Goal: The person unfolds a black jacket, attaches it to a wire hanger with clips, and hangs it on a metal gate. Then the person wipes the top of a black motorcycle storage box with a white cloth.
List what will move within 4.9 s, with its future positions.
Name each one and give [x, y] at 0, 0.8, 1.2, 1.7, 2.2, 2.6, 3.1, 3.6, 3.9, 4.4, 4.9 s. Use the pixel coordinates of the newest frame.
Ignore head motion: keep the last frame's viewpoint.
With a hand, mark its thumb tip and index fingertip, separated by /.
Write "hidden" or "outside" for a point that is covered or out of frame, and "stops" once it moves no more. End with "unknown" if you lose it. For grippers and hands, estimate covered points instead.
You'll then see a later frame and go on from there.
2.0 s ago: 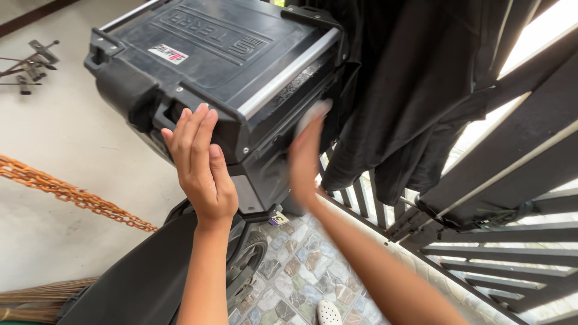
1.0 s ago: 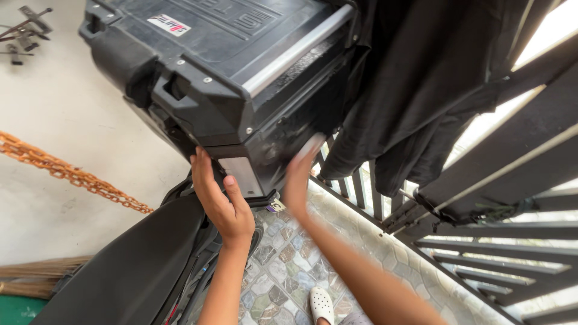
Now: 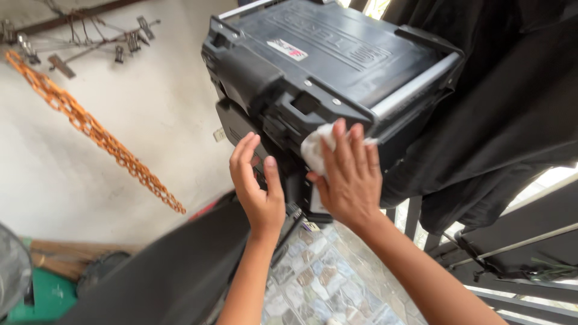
white cloth: [320, 147] [288, 88] [336, 54] [396, 78] [360, 102] [402, 103] [396, 94] [321, 89] [280, 63] [269, 59] [358, 47]
left hand: [269, 157]/[257, 137] [237, 105]/[234, 83] [255, 90]/[252, 71] [309, 75]/[309, 67] [325, 73]/[323, 58] [325, 74]/[323, 59] [315, 77]/[318, 57] [261, 52]/[265, 37] [256, 55]/[256, 36] [266, 65]/[252, 44] [266, 61]/[263, 44]
right hand: [310, 169]/[325, 133] [292, 93]/[289, 70] [327, 56]/[322, 46] [394, 90]/[389, 77] [386, 104]/[360, 96] [410, 111]/[395, 99] [409, 103]/[389, 94] [331, 92]/[315, 94] [297, 71]/[276, 70] [293, 64]/[268, 63] [387, 70]/[343, 59]

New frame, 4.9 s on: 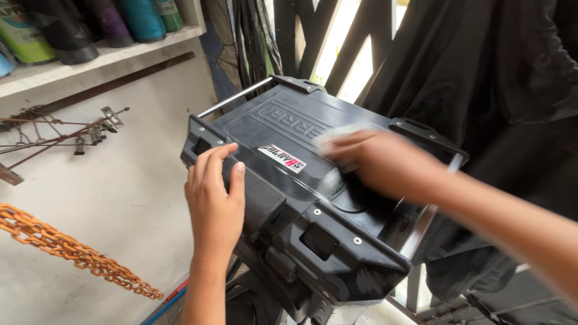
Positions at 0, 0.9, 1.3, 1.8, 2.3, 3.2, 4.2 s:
white cloth: [332, 139] [366, 119] [393, 137] [282, 140] [286, 125] [243, 101] [247, 104]
left hand: [239, 164]/[233, 146] [258, 138]/[249, 122] [258, 138]/[247, 121] [249, 129]/[239, 112] [244, 128]/[230, 112] [220, 122]/[201, 112] [204, 107]/[188, 104]
right hand: [364, 160]/[319, 151] [392, 139]/[362, 121] [406, 163]/[389, 140] [307, 165]/[290, 149] [311, 146]/[299, 136] [252, 105]/[244, 106] [259, 117]/[251, 111]

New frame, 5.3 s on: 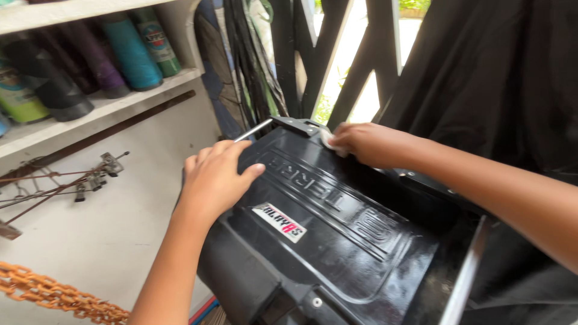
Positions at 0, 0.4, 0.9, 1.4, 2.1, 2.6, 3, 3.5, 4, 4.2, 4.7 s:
white cloth: [331, 141] [328, 133] [300, 124] [296, 128] [199, 186] [197, 189] [201, 191] [192, 220] [235, 187] [204, 217] [172, 196]
left hand: [259, 167]/[244, 143] [301, 160]/[288, 131] [306, 171]/[272, 161] [247, 154]/[236, 140] [168, 214]/[165, 200] [162, 211]/[167, 201] [161, 211]/[165, 202] [161, 210]/[166, 201] [164, 207]/[171, 199] [166, 209]/[174, 200] [164, 213]/[160, 208]
right hand: [348, 149]/[327, 148] [341, 136]/[332, 137] [316, 127]/[297, 125] [305, 128]/[295, 128] [203, 185]/[194, 187] [202, 190]/[188, 182] [203, 192]/[199, 189] [196, 223]/[192, 223] [247, 188]/[232, 182] [214, 215]/[204, 214] [176, 185]/[174, 187]

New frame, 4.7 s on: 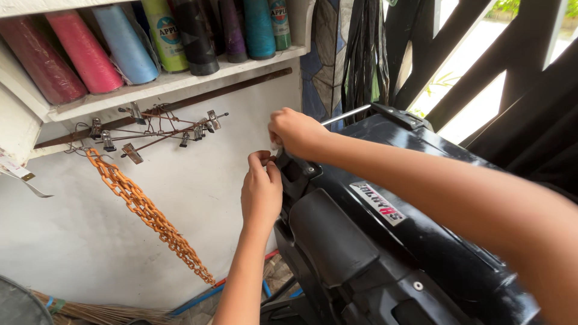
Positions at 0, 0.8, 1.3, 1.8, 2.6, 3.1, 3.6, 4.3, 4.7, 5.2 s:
white cloth: [277, 150] [284, 181] [314, 189] [315, 194] [319, 200] [336, 203] [382, 219] [388, 258] [371, 256] [405, 268]
left hand: [271, 163]/[266, 158] [245, 174]/[246, 170] [290, 206]/[283, 191] [307, 212]/[301, 193] [271, 200]/[286, 182] [291, 205]/[297, 183] [356, 253]/[299, 181] [356, 252]/[303, 185] [328, 225]/[302, 185] [335, 234]/[303, 191]
right hand: [283, 141]/[280, 142] [291, 180]/[285, 183] [333, 193]/[324, 195] [327, 200]/[321, 199] [350, 205]/[322, 210] [356, 202]/[337, 206] [385, 222]/[379, 221] [424, 256]/[385, 266] [403, 275]/[369, 265] [454, 293]/[414, 277]

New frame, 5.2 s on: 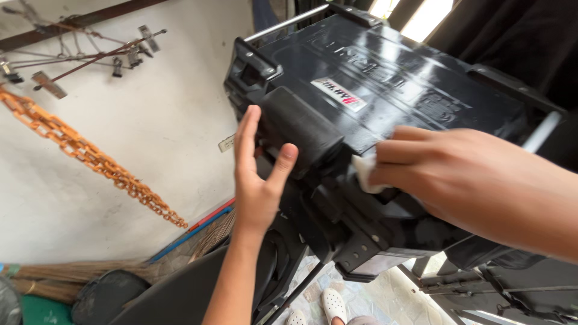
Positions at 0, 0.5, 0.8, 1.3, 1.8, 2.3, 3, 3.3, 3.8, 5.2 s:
white cloth: [368, 172] [331, 143] [360, 188] [370, 164] [387, 209] [363, 182] [420, 216] [380, 244] [336, 275] [320, 202]
left hand: [294, 145]/[257, 107] [299, 149]/[258, 112] [311, 170]/[285, 143] [337, 195]/[322, 171] [338, 197]/[328, 177] [338, 197]/[327, 177] [319, 196]/[323, 176] [316, 227]/[309, 199] [288, 253]/[314, 230] [280, 183]/[289, 163]
right hand: [413, 187]/[376, 180] [350, 202]/[343, 191] [387, 227]/[358, 200] [406, 189]/[375, 163] [409, 237]/[390, 208] [388, 228]/[378, 197] [436, 243]/[416, 225] [408, 268]/[384, 247] [355, 277]/[341, 256] [309, 233]/[320, 204]

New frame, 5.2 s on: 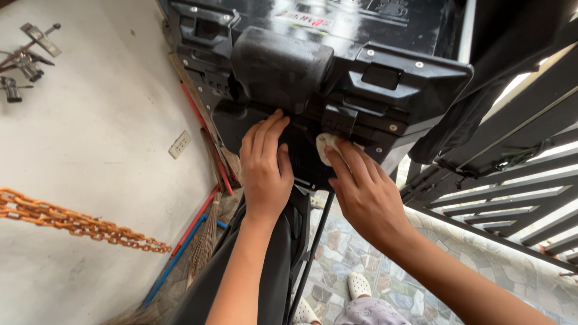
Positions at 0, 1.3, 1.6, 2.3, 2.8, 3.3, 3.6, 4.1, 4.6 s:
white cloth: [329, 147] [242, 108] [239, 105] [249, 121] [256, 132] [287, 145] [270, 148] [272, 150] [282, 138]
left hand: [283, 146]/[286, 120] [211, 124]/[213, 112] [201, 125]/[204, 109] [188, 129]/[196, 118] [218, 138]/[213, 125] [232, 149]/[213, 131] [225, 152]/[229, 134] [219, 166]/[217, 143] [262, 154]/[254, 133]
right hand: [329, 181]/[330, 149] [239, 143]/[230, 115] [244, 142]/[238, 115] [216, 155]/[211, 145] [271, 163]/[258, 139] [297, 180]/[277, 150] [284, 174]/[259, 148] [281, 193]/[266, 155] [295, 176]/[275, 146]

